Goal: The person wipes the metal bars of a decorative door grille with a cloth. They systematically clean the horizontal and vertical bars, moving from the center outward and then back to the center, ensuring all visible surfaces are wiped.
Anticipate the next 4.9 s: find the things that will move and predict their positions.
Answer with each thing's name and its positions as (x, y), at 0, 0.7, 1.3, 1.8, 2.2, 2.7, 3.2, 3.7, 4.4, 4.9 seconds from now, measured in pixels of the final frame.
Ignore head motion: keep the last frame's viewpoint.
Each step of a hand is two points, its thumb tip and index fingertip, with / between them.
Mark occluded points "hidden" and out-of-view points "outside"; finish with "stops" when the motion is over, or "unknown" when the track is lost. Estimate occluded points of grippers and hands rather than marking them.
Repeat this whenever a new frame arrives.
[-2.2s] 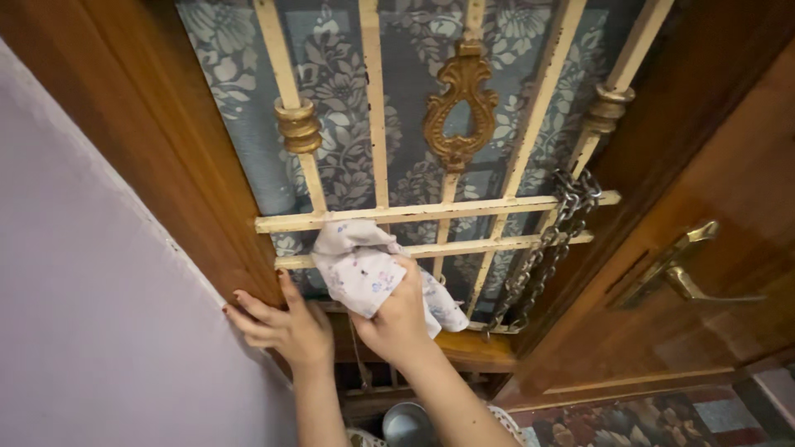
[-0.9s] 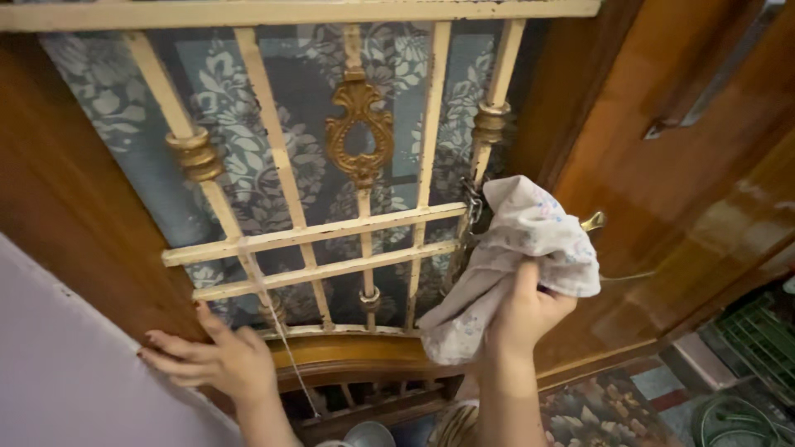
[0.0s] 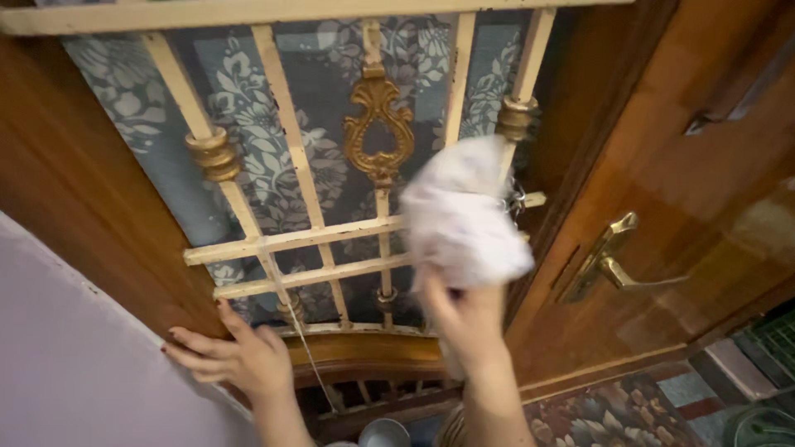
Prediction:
white floral cloth: (465, 221) (376, 241) (375, 259) (447, 226) (369, 255) (348, 276) (469, 258) (393, 267) (489, 220) (475, 54)
left hand: (251, 328)/(217, 301) (254, 327)/(221, 298) (254, 326)/(221, 298) (252, 327)/(221, 298) (255, 326)/(224, 299) (258, 328)/(225, 300) (251, 330)/(221, 302) (249, 326)/(224, 298) (250, 327)/(223, 299) (265, 328)/(241, 303)
right hand: (429, 271)/(438, 244) (340, 303)/(347, 259) (365, 291)/(363, 272) (391, 273)/(413, 245) (333, 312)/(337, 275) (340, 302)/(331, 278) (447, 268)/(459, 250) (369, 289)/(365, 264) (423, 238)/(432, 221) (428, 29)/outside

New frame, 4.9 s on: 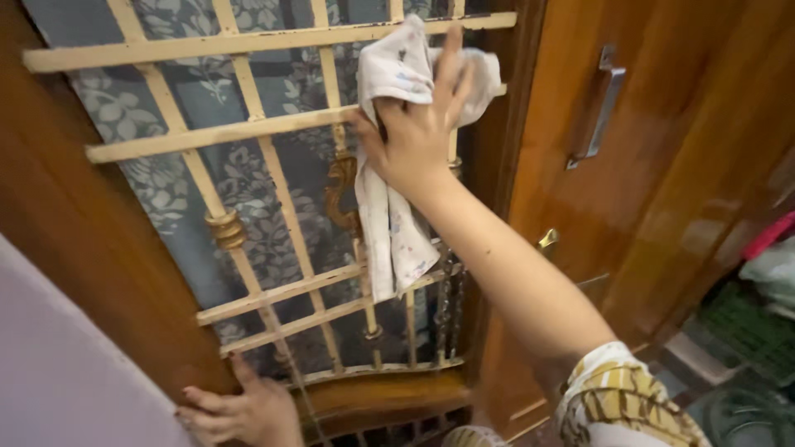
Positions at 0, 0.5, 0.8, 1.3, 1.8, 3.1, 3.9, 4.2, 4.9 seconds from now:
white floral cloth: (395, 124) (154, 220) (123, 139) (287, 134) (461, 114) (440, 153) (452, 158) (446, 159) (431, 168)
left hand: (256, 378)/(232, 353) (261, 391)/(235, 364) (254, 395)/(230, 365) (242, 391)/(212, 359) (237, 389)/(207, 356) (241, 378)/(241, 373) (243, 382)/(212, 366) (232, 381)/(214, 358) (236, 386)/(222, 365)
right hand: (360, 112)/(376, 72) (28, 115)/(23, 48) (84, 105)/(11, 58) (290, 56)/(263, 20) (481, 35)/outside (437, 41)/(480, 19) (435, 67)/(473, 20) (431, 66)/(471, 26) (407, 122)/(420, 86)

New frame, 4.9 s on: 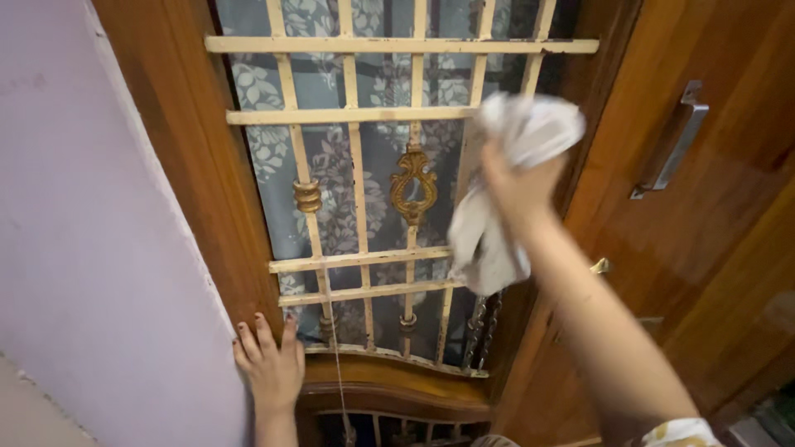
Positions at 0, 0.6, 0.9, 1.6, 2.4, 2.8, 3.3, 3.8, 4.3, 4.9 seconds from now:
white floral cloth: (503, 180) (292, 313) (297, 317) (315, 340) (313, 164) (370, 163) (545, 140) (342, 129) (363, 148) (478, 131)
left hand: (296, 338)/(290, 317) (292, 353)/(278, 328) (305, 364)/(286, 334) (267, 174)/(199, 110) (258, 182)/(237, 130) (260, 185)/(253, 147) (256, 180)/(254, 150) (249, 175)/(253, 140) (270, 185)/(260, 153) (258, 187)/(252, 154)
right hand: (490, 139)/(507, 112) (262, 269)/(293, 218) (259, 276)/(273, 216) (275, 291)/(269, 235) (226, 115)/(214, 55) (345, 98)/(324, 69) (548, 83)/(554, 49) (306, 35)/outside (330, 97)/(341, 58) (486, 83)/(475, 56)

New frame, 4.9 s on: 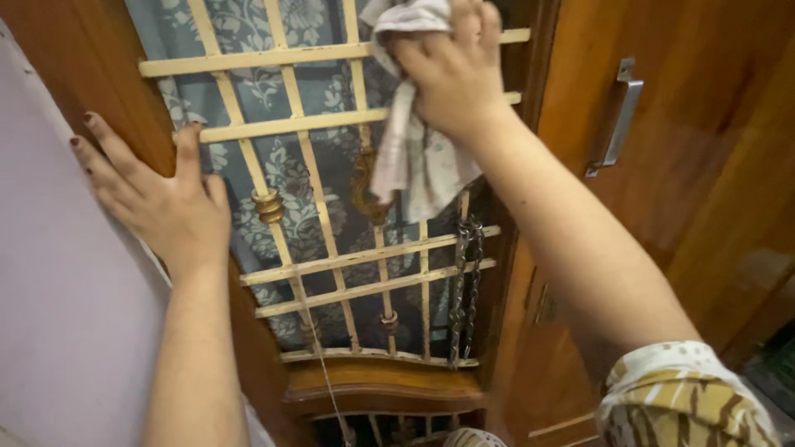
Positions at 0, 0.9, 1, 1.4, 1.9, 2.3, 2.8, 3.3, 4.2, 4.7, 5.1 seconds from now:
white floral cloth: (416, 112) (426, 113) (395, 113) (312, 127) (305, 131) (318, 137) (310, 141) (309, 143) (310, 144) (315, 108) (312, 110)
left hand: (208, 186)/(195, 153) (211, 177)/(196, 147) (211, 176)/(196, 143) (216, 176)/(201, 141) (212, 179)/(197, 146) (207, 177)/(192, 143) (208, 185)/(196, 150) (207, 187)/(195, 148) (210, 187)/(199, 159) (205, 190)/(196, 156) (220, 202)/(223, 203)
right hand: (418, 64)/(400, 37) (404, 34)/outside (380, 8)/outside (257, 73)/(256, 39) (254, 86)/(248, 46) (275, 79)/(249, 35) (258, 79)/(257, 33) (257, 82)/(257, 44) (264, 92)/(263, 57) (272, 142)/(280, 110) (280, 142)/(284, 113)

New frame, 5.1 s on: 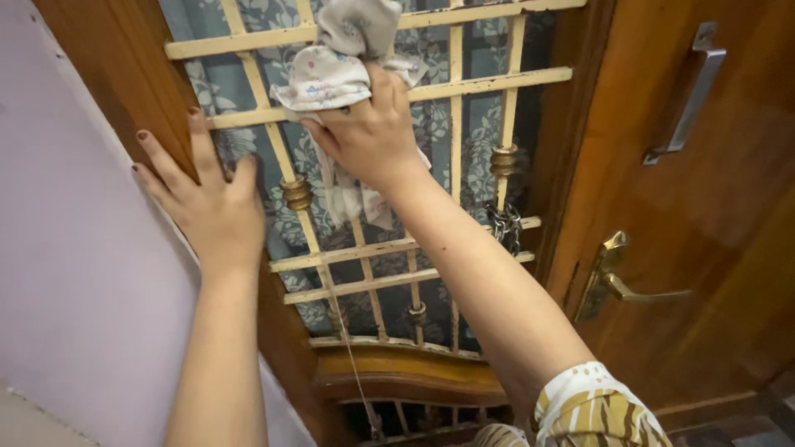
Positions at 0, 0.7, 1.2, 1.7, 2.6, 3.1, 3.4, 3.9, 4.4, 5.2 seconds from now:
white floral cloth: (342, 84) (345, 85) (340, 85) (338, 87) (340, 86) (340, 103) (412, 154) (459, 263) (461, 262) (448, 257)
left hand: (243, 182)/(246, 184) (288, 246)/(269, 251) (287, 265)/(271, 252) (280, 268)/(268, 253) (292, 295)/(279, 282) (306, 326)/(297, 313) (303, 318)/(295, 309) (301, 313)/(295, 309) (300, 313)/(296, 314) (299, 315)/(259, 315)
right hand: (306, 119)/(311, 86) (311, 115)/(318, 92) (313, 110)/(316, 83) (318, 110)/(317, 84) (320, 101)/(315, 79) (313, 106)/(315, 87) (408, 183)/(404, 167) (465, 269)/(487, 258) (457, 262)/(472, 250) (416, 277)/(411, 264)

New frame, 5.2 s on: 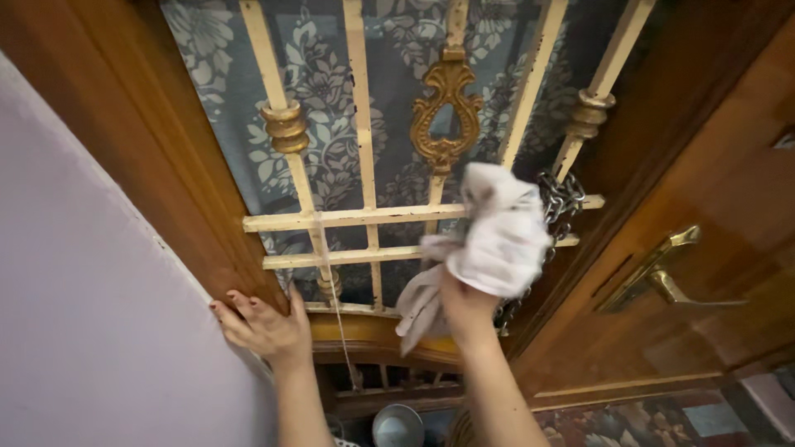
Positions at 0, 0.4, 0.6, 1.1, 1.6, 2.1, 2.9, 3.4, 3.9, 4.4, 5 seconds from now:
white floral cloth: (488, 242) (382, 305) (485, 261) (402, 277) (472, 262) (467, 271) (440, 308) (449, 329) (480, 271) (461, 272) (460, 277)
right hand: (444, 263)/(441, 247) (401, 327)/(394, 295) (461, 266)/(479, 236) (385, 285)/(391, 255) (437, 267)/(450, 242) (431, 285)/(459, 256) (455, 331)/(443, 311) (452, 290)/(461, 284) (493, 253)/(520, 267) (451, 242)/(497, 256) (463, 231)/(489, 247)

